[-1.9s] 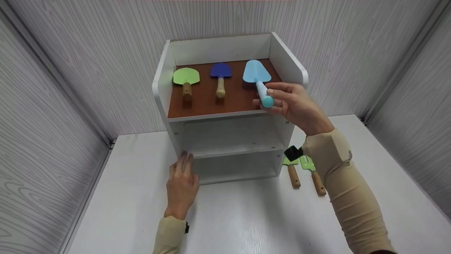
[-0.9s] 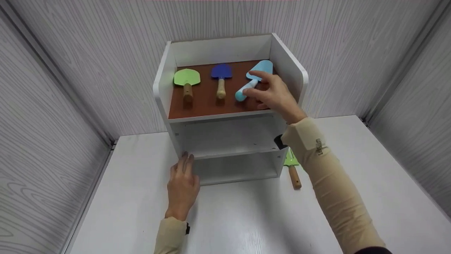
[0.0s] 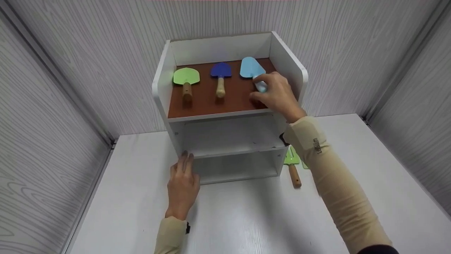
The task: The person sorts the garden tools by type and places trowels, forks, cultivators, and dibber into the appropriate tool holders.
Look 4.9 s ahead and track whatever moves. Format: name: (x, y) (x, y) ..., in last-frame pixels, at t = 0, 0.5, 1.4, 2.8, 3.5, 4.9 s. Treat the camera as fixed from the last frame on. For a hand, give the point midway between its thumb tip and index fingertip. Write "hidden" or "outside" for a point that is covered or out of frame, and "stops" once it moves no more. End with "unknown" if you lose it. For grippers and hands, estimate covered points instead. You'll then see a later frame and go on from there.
right hand: (249, 84) (264, 84) (280, 109) (295, 125) (299, 131) (300, 146)

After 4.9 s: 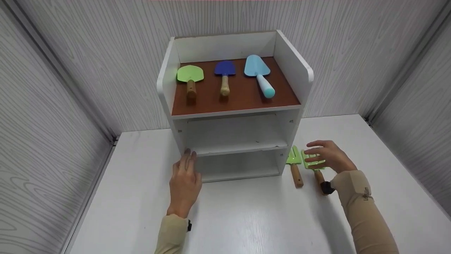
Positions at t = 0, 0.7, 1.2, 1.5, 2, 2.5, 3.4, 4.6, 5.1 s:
green garden fork with wooden handle: (294, 165) (294, 165) (294, 165) (294, 165) (294, 165) (294, 164) (295, 163) (301, 160) (302, 160)
right hand: (302, 146) (301, 153) (299, 158) (297, 161) (293, 166) (293, 166) (294, 166) (300, 165) (301, 167)

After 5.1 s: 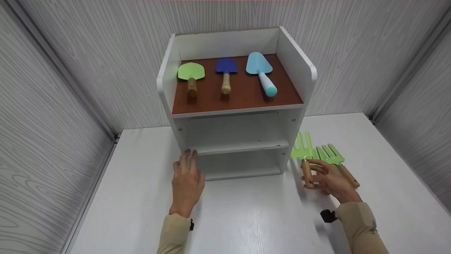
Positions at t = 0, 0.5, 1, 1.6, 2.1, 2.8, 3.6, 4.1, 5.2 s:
green garden fork with wooden handle: (304, 159) (306, 162) (309, 161) (310, 164) (306, 166) (281, 162) (255, 151) (245, 144) (221, 136)
right hand: (302, 166) (304, 168) (308, 170) (309, 172) (305, 175) (283, 172) (260, 159) (248, 152) (222, 141)

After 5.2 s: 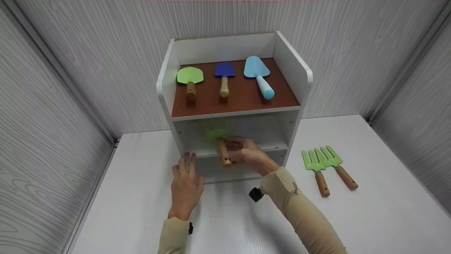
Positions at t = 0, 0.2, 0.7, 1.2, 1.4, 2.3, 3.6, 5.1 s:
green garden fork with wooden handle: (220, 139) (216, 134) (203, 135) (199, 137) stops
right hand: (221, 144) (216, 139) (201, 140) (196, 142) (197, 144) (215, 143) (261, 155) (298, 160)

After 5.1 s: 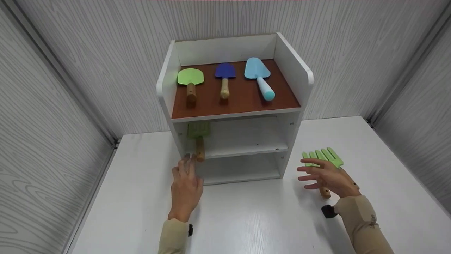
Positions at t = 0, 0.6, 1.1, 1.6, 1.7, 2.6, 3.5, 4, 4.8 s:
green garden fork with wooden handle: (314, 161) (314, 161) (314, 161) (314, 161) (314, 161) (317, 172) (315, 170) (313, 169) (310, 171)
right hand: (299, 161) (314, 162) (324, 164) (325, 170) (325, 170) (320, 176) (316, 173) (314, 175) (314, 178)

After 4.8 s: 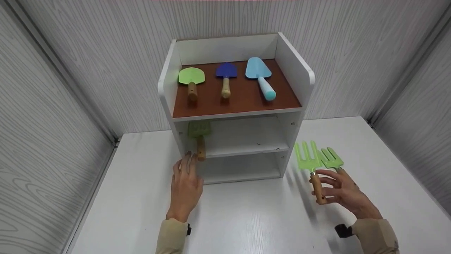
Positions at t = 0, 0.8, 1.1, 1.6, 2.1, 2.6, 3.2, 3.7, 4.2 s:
green garden fork with wooden handle: (312, 171) (313, 174) (309, 176) (297, 174) (282, 172) (272, 164) (264, 156) (256, 149) (248, 143)
right hand: (314, 178) (314, 182) (311, 185) (300, 183) (285, 179) (275, 172) (267, 163) (259, 156) (252, 150)

